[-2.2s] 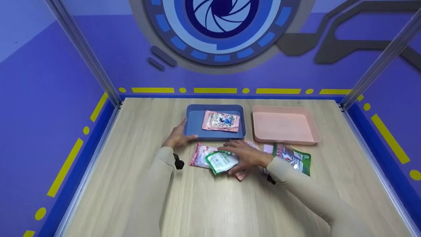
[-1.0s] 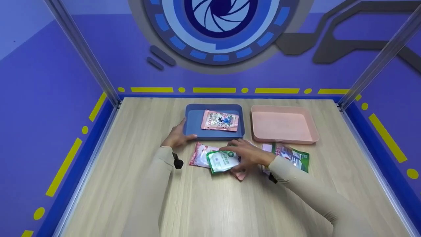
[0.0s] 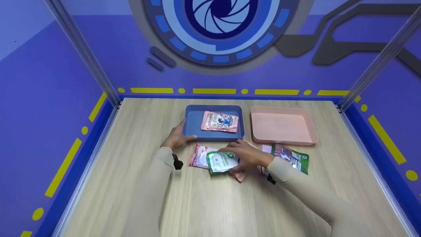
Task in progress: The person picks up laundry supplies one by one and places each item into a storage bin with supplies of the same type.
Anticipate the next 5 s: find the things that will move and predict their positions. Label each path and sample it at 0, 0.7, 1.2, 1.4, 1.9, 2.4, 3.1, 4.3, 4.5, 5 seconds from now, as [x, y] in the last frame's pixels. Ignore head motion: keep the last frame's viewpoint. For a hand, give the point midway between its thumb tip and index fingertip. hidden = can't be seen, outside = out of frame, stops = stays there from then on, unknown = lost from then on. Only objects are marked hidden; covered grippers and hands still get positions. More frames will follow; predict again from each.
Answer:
green and white detergent pouch: [224, 161] [225, 161] [224, 162] [224, 162] [225, 161] [224, 160] [225, 157] [226, 153] [227, 151] [229, 148]
right hand: [226, 164] [226, 164] [227, 165] [228, 165] [229, 166] [229, 164] [230, 161] [230, 157] stops

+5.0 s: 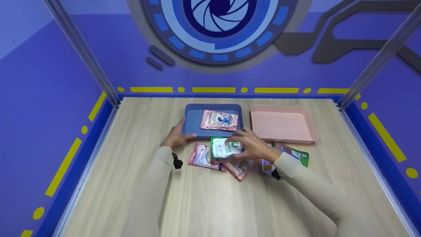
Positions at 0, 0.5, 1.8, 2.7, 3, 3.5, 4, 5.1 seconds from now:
green and white detergent pouch: [228, 147] [228, 146] [229, 141] [227, 138] [227, 137] [226, 135] [226, 133] [224, 129]
right hand: [231, 153] [231, 151] [231, 147] [229, 143] [229, 143] [228, 140] [228, 138] [227, 133]

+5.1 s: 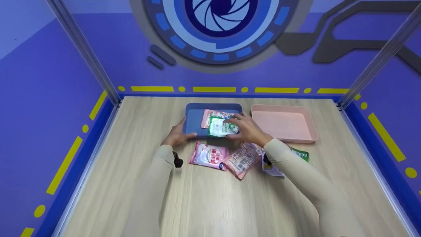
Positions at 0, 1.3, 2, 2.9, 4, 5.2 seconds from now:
green and white detergent pouch: [225, 128] [223, 124] [222, 122] [219, 122] stops
right hand: [227, 132] [225, 128] [223, 126] [221, 126] stops

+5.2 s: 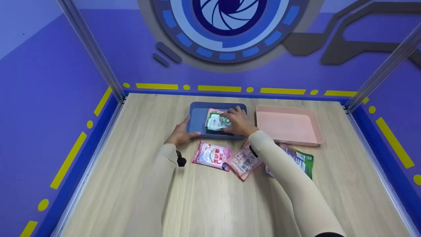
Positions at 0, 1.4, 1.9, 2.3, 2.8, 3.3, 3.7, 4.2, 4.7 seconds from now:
right hand: [223, 126] [223, 128] [223, 128] [223, 127] [223, 124] [221, 128] [219, 134] [215, 144] [212, 153]

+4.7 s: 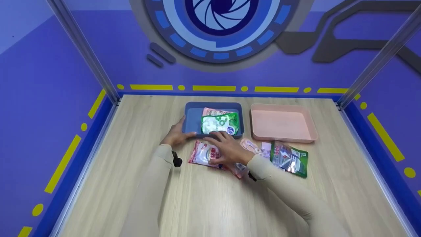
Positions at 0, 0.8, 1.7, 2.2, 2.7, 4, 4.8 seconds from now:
right hand: [208, 152] [206, 159] [206, 162] [207, 160] [207, 160] [207, 159] [206, 153]

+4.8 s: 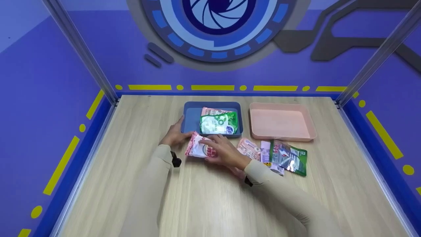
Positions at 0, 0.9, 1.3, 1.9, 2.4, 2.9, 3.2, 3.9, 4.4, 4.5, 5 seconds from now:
pink and white laundry powder packet: [205, 147] [208, 145] [210, 144] [214, 142] [215, 140] [216, 138] [217, 136] [219, 129] [219, 123] [218, 122] [218, 117]
right hand: [205, 152] [208, 151] [211, 150] [215, 149] [216, 146] [218, 144] [218, 142] [222, 133] [221, 128] [222, 127] [221, 121]

